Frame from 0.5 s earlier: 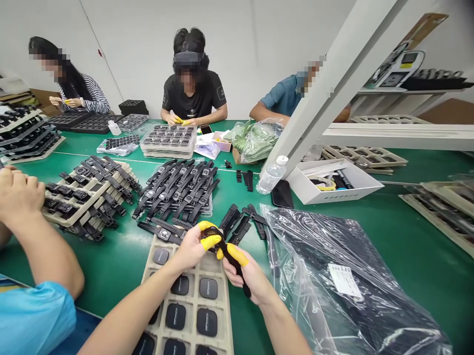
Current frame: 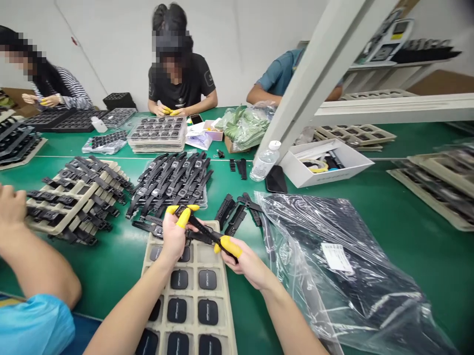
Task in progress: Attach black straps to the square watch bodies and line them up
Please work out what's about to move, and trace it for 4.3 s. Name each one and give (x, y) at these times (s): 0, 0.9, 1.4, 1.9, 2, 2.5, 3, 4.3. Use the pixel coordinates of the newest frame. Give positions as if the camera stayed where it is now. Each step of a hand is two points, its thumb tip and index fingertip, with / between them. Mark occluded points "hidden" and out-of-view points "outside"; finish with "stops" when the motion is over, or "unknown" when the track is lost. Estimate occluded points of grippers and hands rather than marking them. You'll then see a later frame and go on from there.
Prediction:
square black watch body: (181, 212) (187, 214) (215, 237) (216, 233) (216, 235) (218, 238) (217, 244) (218, 246)
black perforated strap half: (207, 233) (213, 242) (218, 251) (223, 260) (221, 259) hidden hidden hidden
black buckle strap half: (231, 256) (228, 231) (228, 250) (229, 243) (230, 245) (228, 250) hidden hidden
left hand: (191, 210)/(185, 210) (197, 210)/(191, 212) (210, 238)/(226, 226) (210, 237)/(225, 224) (211, 237)/(225, 224) (215, 244)/(228, 228) (214, 248)/(224, 237) (212, 251)/(219, 241)
right hand: (219, 238)/(218, 251) (229, 230)/(230, 237) (219, 239)/(221, 246) (220, 238)/(222, 244) (221, 237)/(223, 243) (220, 237)/(224, 243) (218, 239)/(224, 246) (216, 241)/(224, 248)

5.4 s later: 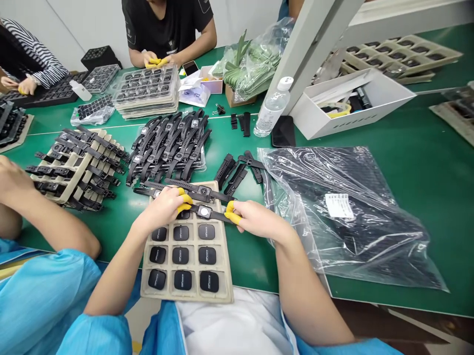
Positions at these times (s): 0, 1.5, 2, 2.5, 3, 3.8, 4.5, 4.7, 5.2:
square black watch body: (184, 214) (203, 181) (210, 191) (212, 193) (213, 193) (169, 173) (204, 193) (213, 196) (212, 196)
black perforated strap half: hidden (257, 173) (218, 202) (224, 204) (225, 205) (199, 195) (214, 222) stops
black buckle strap half: hidden hidden hidden hidden hidden (225, 217) (228, 205) (226, 208) (226, 211)
left hand: (185, 203)/(190, 205) (204, 188)/(205, 178) (206, 197)/(223, 184) (207, 195)/(222, 182) (209, 201)/(221, 187) (180, 170)/(177, 172) (208, 188)/(211, 180) (211, 200)/(224, 188) (207, 201)/(223, 187)
right hand: (237, 222)/(234, 224) (254, 179)/(255, 177) (213, 199)/(216, 204) (216, 196)/(218, 201) (216, 194)/(222, 202) (212, 198)/(212, 211) (218, 194)/(223, 200) (213, 198)/(219, 206) (215, 196)/(220, 204)

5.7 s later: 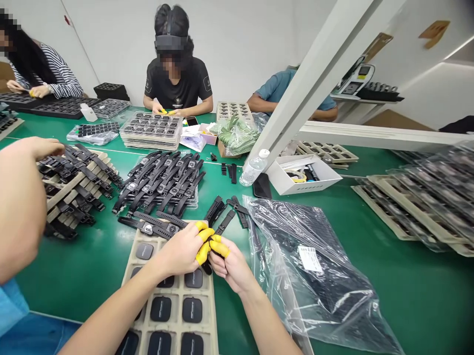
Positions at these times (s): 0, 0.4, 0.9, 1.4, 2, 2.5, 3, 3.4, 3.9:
square black watch body: (208, 240) (208, 242) (208, 235) (202, 228) (203, 227) (200, 231) (190, 230) (171, 251) (172, 247)
black perforated strap half: (207, 265) (202, 271) hidden hidden (178, 274) (176, 271) (172, 226) (153, 242) (152, 237)
black buckle strap half: (221, 250) (221, 246) (221, 241) (220, 237) (224, 236) (220, 234) (211, 236) (191, 255) (199, 261)
left hand: (205, 247)/(215, 234) (204, 248)/(212, 239) (204, 244)/(214, 223) (198, 228)/(202, 212) (203, 234)/(208, 221) (207, 236)/(208, 219) (179, 228)/(182, 223) (156, 242)/(157, 245) (144, 248)/(145, 246)
right hand: (210, 238)/(213, 249) (208, 241)/(212, 250) (213, 238)/(213, 244) (210, 237)/(210, 236) (217, 233)/(213, 231) (226, 232)/(218, 238) (218, 237)/(211, 239) (192, 259)/(189, 257) (227, 226)/(224, 222)

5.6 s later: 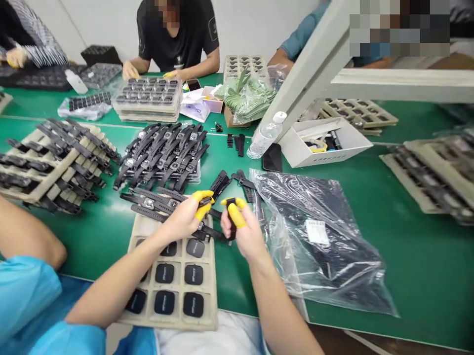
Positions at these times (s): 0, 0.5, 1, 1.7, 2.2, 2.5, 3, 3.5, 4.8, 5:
square black watch body: (204, 201) (205, 209) (205, 212) (208, 212) (207, 214) (207, 213) (206, 213) (199, 213) (141, 178) (172, 185)
black perforated strap half: (231, 215) (215, 226) (215, 227) (219, 223) (220, 225) (219, 224) (218, 225) (223, 240) (177, 197) (191, 213)
black buckle strap half: hidden hidden hidden hidden hidden hidden hidden hidden (215, 230) (223, 224)
left hand: (207, 206)/(213, 195) (199, 215)/(219, 203) (202, 215)/(220, 206) (207, 217)/(221, 203) (207, 218)/(217, 209) (206, 218)/(216, 208) (207, 219)/(216, 209) (210, 214)/(208, 211) (154, 173)/(145, 177) (178, 179)/(172, 180)
right hand: (228, 205)/(225, 208) (210, 218)/(211, 226) (210, 219)/(211, 226) (216, 213)/(218, 223) (214, 212)/(219, 226) (214, 212)/(218, 225) (212, 212)/(216, 227) (216, 211)/(209, 221) (206, 220)/(205, 229) (214, 212)/(213, 214)

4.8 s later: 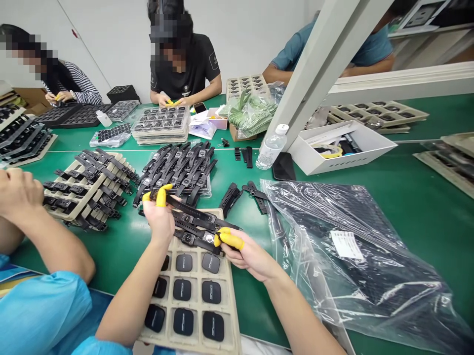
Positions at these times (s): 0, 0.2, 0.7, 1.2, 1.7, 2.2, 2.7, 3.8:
square black watch body: (159, 195) (186, 200) (217, 224) (218, 225) (220, 226) (219, 230) (214, 218) (163, 238)
black perforated strap half: (191, 211) (205, 226) (218, 255) (217, 255) (217, 256) (215, 258) hidden hidden
black buckle strap half: (230, 243) (237, 236) (227, 239) (231, 239) (233, 240) (231, 243) (230, 231) (184, 240)
left hand: (170, 189)/(162, 194) (191, 194)/(186, 195) (213, 228)/(229, 217) (215, 227)/(230, 217) (217, 233)/(230, 219) (218, 235)/(227, 225) (209, 222)/(217, 208) (150, 238)/(156, 240)
right hand: (220, 233)/(219, 242) (227, 224)/(227, 227) (219, 232)/(222, 238) (223, 228)/(226, 234) (223, 228)/(226, 235) (219, 230)/(224, 236) (222, 229)/(225, 234) (242, 211)/(237, 208)

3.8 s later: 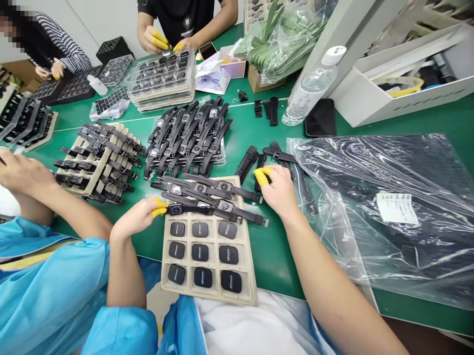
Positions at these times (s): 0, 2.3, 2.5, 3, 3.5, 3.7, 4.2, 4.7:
square black watch body: (227, 229) (227, 229) (227, 229) (230, 226) (228, 197) (223, 174) (233, 190) (235, 195)
black strap halves: (261, 168) (270, 165) (272, 165) (275, 171) (274, 176) (258, 190) (241, 211) (245, 211)
left hand: (163, 209)/(170, 210) (222, 270)/(224, 260) (221, 244)/(227, 237) (220, 233)/(225, 230) (231, 202)/(232, 196) (227, 178)/(228, 169) (225, 195)/(244, 181) (224, 199)/(247, 185)
right hand: (260, 176)/(254, 174) (266, 174)/(274, 169) (268, 172)/(277, 166) (271, 171)/(277, 170) (269, 177)/(274, 171) (255, 189)/(252, 184) (235, 199)/(235, 207) (236, 199)/(240, 212)

